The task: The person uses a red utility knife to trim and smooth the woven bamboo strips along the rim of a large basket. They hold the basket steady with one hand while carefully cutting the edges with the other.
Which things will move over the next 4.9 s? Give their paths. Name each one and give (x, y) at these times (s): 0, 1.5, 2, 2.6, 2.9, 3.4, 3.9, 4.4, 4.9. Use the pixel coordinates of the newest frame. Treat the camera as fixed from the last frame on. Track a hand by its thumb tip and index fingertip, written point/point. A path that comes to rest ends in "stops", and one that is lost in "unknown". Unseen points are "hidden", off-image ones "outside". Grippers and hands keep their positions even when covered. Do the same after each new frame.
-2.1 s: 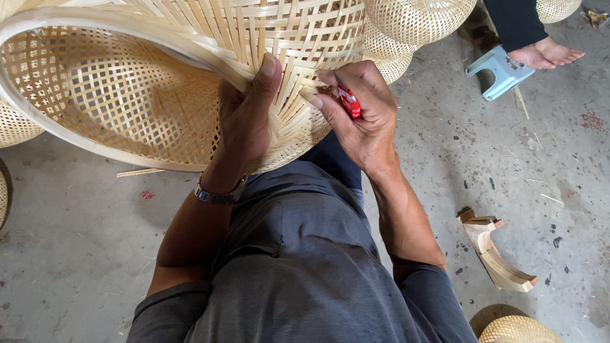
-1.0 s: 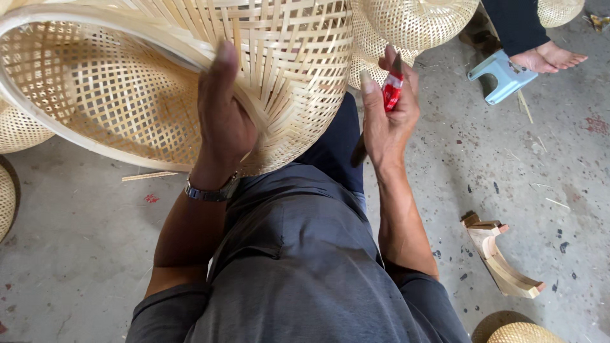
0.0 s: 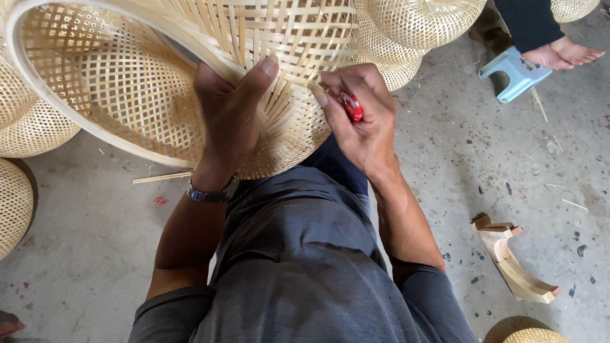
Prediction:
large woven bamboo basket: (179, 74) (180, 74) (191, 77) (199, 81) (201, 80) (196, 80) (201, 78) (206, 83) (196, 77)
red utility knife: (352, 107) (366, 111) (351, 116) (350, 117) (353, 116) (384, 105) (352, 122) (365, 109) (364, 112)
left hand: (269, 66)/(268, 50) (240, 42)/(230, 1) (274, 70)/(262, 42) (291, 83)/(279, 57) (295, 84)/(282, 58) (284, 85)/(274, 63) (290, 84)/(281, 59) (313, 91)/(305, 73) (292, 83)/(281, 64)
right hand: (317, 94)/(325, 74) (338, 102)/(356, 74) (340, 125)/(361, 96) (348, 129)/(368, 116) (347, 123)/(368, 113) (379, 103)/(381, 97) (348, 131)/(359, 112) (360, 114)/(374, 101) (356, 119)/(362, 109)

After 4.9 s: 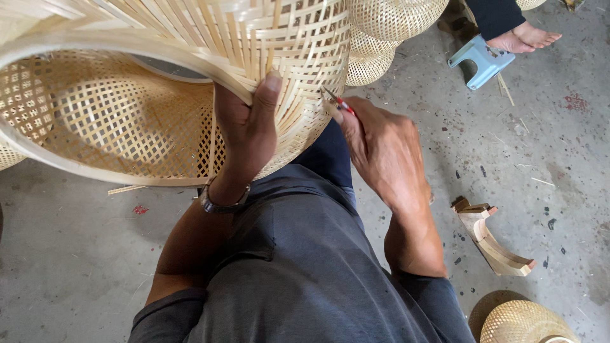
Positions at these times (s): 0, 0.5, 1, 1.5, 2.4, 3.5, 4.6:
red utility knife: (344, 106) (344, 106) (327, 102) (329, 102) (361, 104) (337, 115) (328, 107)
left hand: (271, 80)/(258, 61) (254, 72)/(246, 50) (266, 79)/(257, 63) (283, 87)/(270, 69) (247, 48)/(235, 18) (278, 83)/(269, 76) (284, 86)/(265, 70)
right hand: (337, 112)/(342, 102) (334, 107)/(342, 79) (324, 112)/(336, 91) (329, 112)/(342, 94) (351, 103)/(355, 80) (329, 124)/(341, 97) (327, 117)/(330, 91)

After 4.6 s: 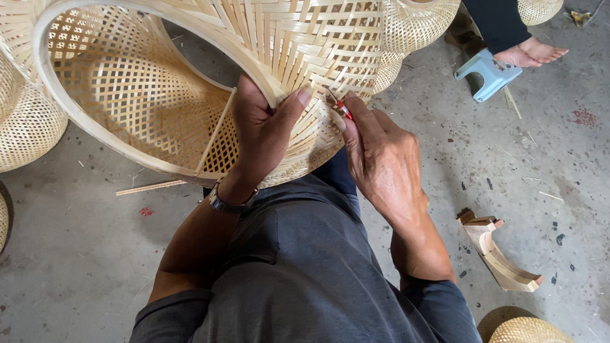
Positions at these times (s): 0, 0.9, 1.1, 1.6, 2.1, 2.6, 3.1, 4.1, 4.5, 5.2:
red utility knife: (344, 110) (353, 114) (352, 112) (356, 110) (370, 103) (360, 110) (352, 104) (347, 95) (346, 98) (334, 103)
left hand: (302, 89)/(284, 73) (308, 83)/(307, 82) (312, 88)/(314, 83) (307, 87)/(304, 89) (308, 94)/(304, 93) (296, 85)/(286, 76) (302, 92)/(297, 82) (297, 87)/(295, 73) (297, 88)/(297, 77) (282, 84)/(280, 76)
right hand: (343, 119)/(347, 94) (352, 125)/(363, 101) (350, 125)/(366, 97) (353, 120)/(363, 93) (370, 105)/(373, 104) (357, 123)/(366, 104) (350, 115)/(358, 95) (346, 109)/(353, 93) (346, 113)/(354, 96) (335, 118)/(346, 100)

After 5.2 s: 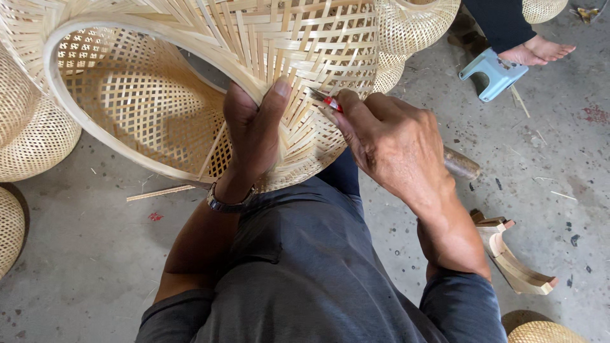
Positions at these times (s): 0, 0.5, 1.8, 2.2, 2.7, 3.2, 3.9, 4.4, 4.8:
large woven bamboo basket: (195, 80) (198, 82) (198, 79) (195, 82) (195, 82) (196, 80) (178, 79) (191, 82) (183, 82)
red utility knife: (333, 104) (330, 104) (344, 107) (337, 107) (340, 101) (336, 102) (337, 96) (352, 98) (342, 103)
left hand: (281, 87)/(280, 79) (281, 85)/(283, 81) (269, 68)/(266, 43) (283, 73)/(271, 51) (296, 79)/(288, 69) (293, 78)/(280, 61) (301, 73)/(304, 72) (312, 79)/(313, 70) (296, 74)/(301, 77)
right hand: (333, 118)/(344, 101) (330, 115)/(343, 91) (342, 114)/(348, 89) (340, 121)/(345, 94) (346, 119)/(355, 94) (335, 117)/(347, 82) (334, 110)/(342, 79) (350, 104)/(354, 81) (339, 117)/(345, 86)

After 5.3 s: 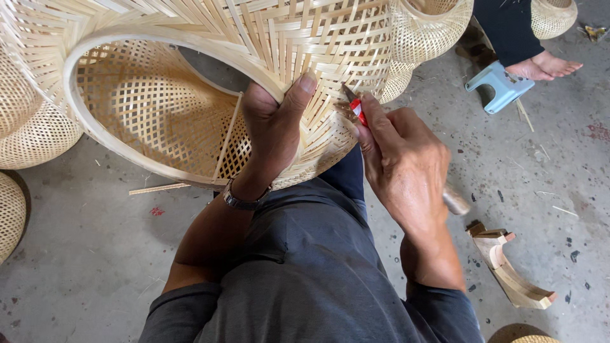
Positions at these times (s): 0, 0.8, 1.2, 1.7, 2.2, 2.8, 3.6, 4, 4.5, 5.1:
red utility knife: (357, 110) (371, 98) (357, 101) (369, 109) (353, 109) (354, 103) (353, 110) stops
left hand: (306, 83)/(306, 70) (308, 81)/(306, 65) (304, 75)/(304, 80) (299, 80)/(294, 60) (308, 86)/(305, 71) (312, 88)/(312, 76) (314, 90)/(313, 83) (317, 92)/(320, 90) (320, 90)/(318, 79) (317, 84)/(322, 78)
right hand: (353, 126)/(364, 97) (368, 104)/(361, 98) (360, 116)/(367, 93) (365, 119)/(373, 94) (351, 125)/(359, 93) (357, 121)/(364, 91) (351, 128)/(362, 96) stops

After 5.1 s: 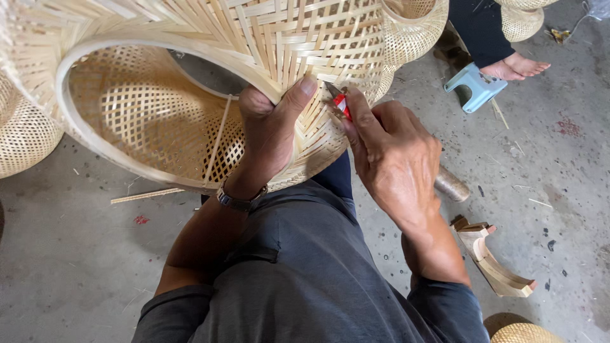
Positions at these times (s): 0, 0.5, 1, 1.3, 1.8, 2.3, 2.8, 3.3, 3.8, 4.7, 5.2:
red utility knife: (342, 106) (347, 110) (354, 112) (359, 107) (369, 95) (350, 104) (355, 95) (360, 111) (379, 122) (363, 98) (363, 96)
left hand: (310, 83)/(314, 77) (302, 82)/(303, 70) (306, 88)/(307, 76) (310, 88)/(311, 81) (314, 92)/(315, 84) (308, 82)/(306, 78) (308, 83)/(307, 75) (305, 81)/(303, 69) stops
right hand: (344, 123)/(351, 88) (345, 124)/(354, 91) (354, 125)/(360, 103) (366, 128)/(370, 104) (385, 104)/(385, 98) (350, 123)/(360, 92) (357, 113)/(369, 80) (357, 124)/(368, 99) (347, 121)/(356, 93) (324, 99)/(334, 80) (322, 99)/(331, 82)

